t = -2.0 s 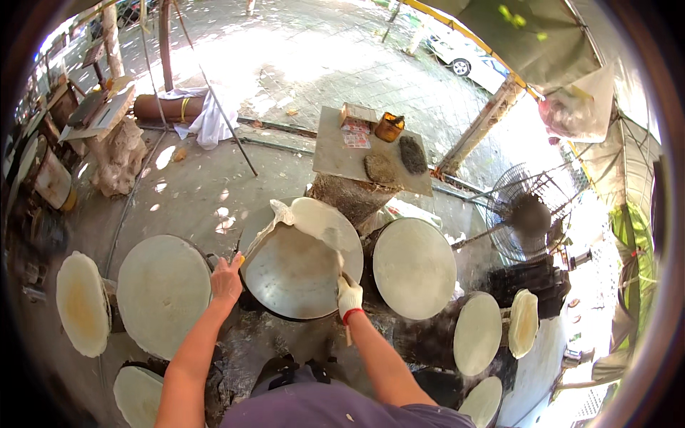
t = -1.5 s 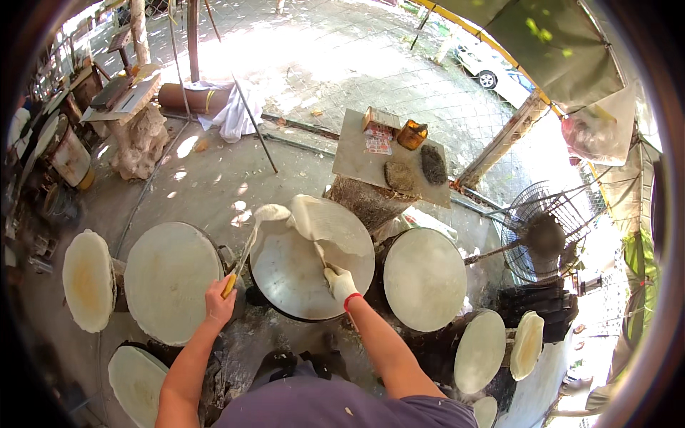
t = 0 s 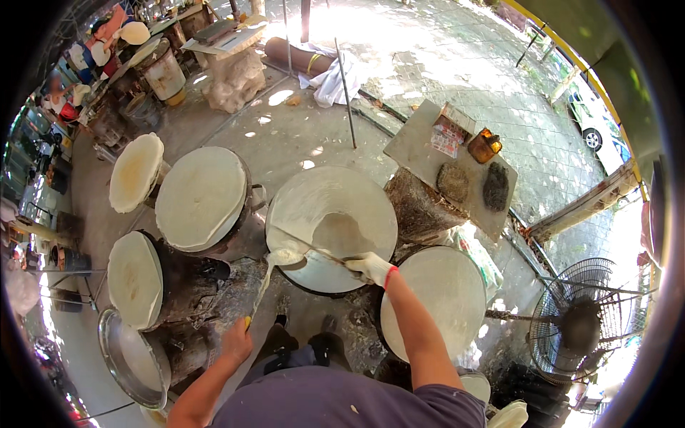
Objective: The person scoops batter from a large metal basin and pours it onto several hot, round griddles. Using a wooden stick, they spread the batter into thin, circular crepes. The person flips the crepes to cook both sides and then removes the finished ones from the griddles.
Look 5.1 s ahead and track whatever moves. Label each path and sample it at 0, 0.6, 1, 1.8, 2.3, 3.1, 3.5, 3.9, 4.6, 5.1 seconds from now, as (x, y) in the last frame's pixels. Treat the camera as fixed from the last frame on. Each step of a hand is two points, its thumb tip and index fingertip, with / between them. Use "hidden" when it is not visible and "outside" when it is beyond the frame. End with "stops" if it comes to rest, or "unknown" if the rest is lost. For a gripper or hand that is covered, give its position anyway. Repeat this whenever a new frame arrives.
long-handled metal ladle: (265, 282) (221, 253) (168, 255) (182, 274) (249, 303) (236, 292) (249, 293) (265, 303) (294, 276) (238, 304)
long spreading spatula with wooden handle: (332, 258) (276, 286) (273, 280) (315, 308) (341, 297) (350, 288) (363, 269) (367, 263) (324, 290) (337, 299)
left hand: (247, 331)/(245, 323) (210, 313)/(212, 305) (166, 310)/(170, 301) (181, 327)/(184, 320) (247, 354)/(247, 346) (227, 332)/(229, 329) (235, 330)/(237, 328) (253, 336)/(252, 338) (299, 310)/(292, 313) (238, 334)/(232, 339)
right hand: (350, 261)/(346, 265) (280, 298)/(280, 292) (263, 285)/(268, 284) (308, 318)/(307, 318) (338, 305)/(341, 302) (345, 292)/(349, 285) (365, 277)/(369, 269) (363, 268)/(364, 265) (328, 307)/(327, 301) (338, 308)/(337, 302)

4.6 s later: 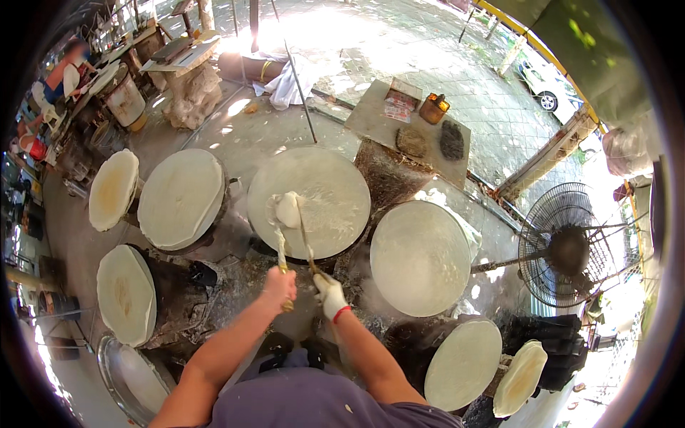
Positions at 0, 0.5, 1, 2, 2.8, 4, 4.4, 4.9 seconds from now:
long-handled metal ladle: (281, 244) (234, 274) (111, 338) (102, 322) (98, 316) (96, 349) (108, 372) (155, 412)
long spreading spatula with wooden handle: (311, 261) (326, 267) (149, 253) (221, 161) (216, 182) (103, 208) (110, 225) (130, 359)
thin round crepe with browned center: (125, 294) (125, 294) (125, 294) (183, 204) (172, 187) (103, 182) (109, 194) (109, 194)
left hand: (292, 277)/(286, 281) (237, 307)/(233, 314) (129, 357)/(128, 359) (112, 341)/(113, 344) (107, 338)/(108, 339) (107, 359)/(110, 362) (118, 379)/(121, 381) (167, 415)/(169, 415)
right hand: (318, 276)/(316, 272) (328, 276)/(326, 272) (153, 267)/(162, 267) (215, 170)/(220, 172) (206, 164)/(208, 168) (106, 201)/(107, 201) (109, 224)/(118, 217) (127, 350)/(129, 346)

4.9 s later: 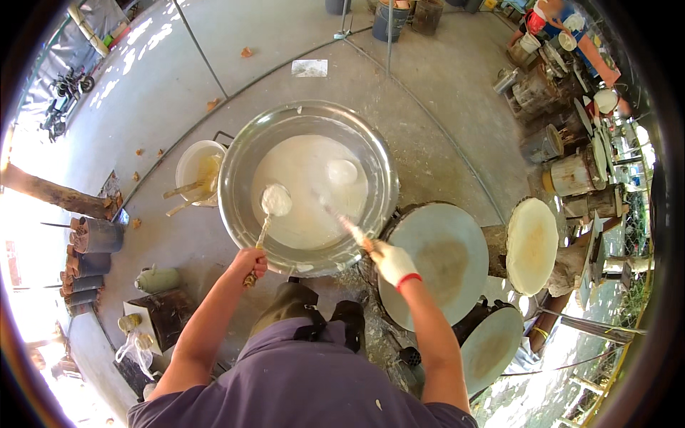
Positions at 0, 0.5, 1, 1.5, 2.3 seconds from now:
long-handled metal ladle: (265, 225) (266, 195) (281, 194) (257, 81) (357, 244)
long spreading spatula with wooden handle: (359, 235) (324, 220) (328, 216) (306, 129) (407, 262)
left hand: (262, 252)/(262, 256) (260, 233)/(257, 236) (270, 226)/(269, 225) (248, 145)/(241, 143) (340, 284)/(330, 278)
right hand: (375, 250)/(376, 244) (329, 237)/(327, 233) (329, 228)/(326, 229) (310, 142)/(303, 139) (402, 288)/(400, 275)

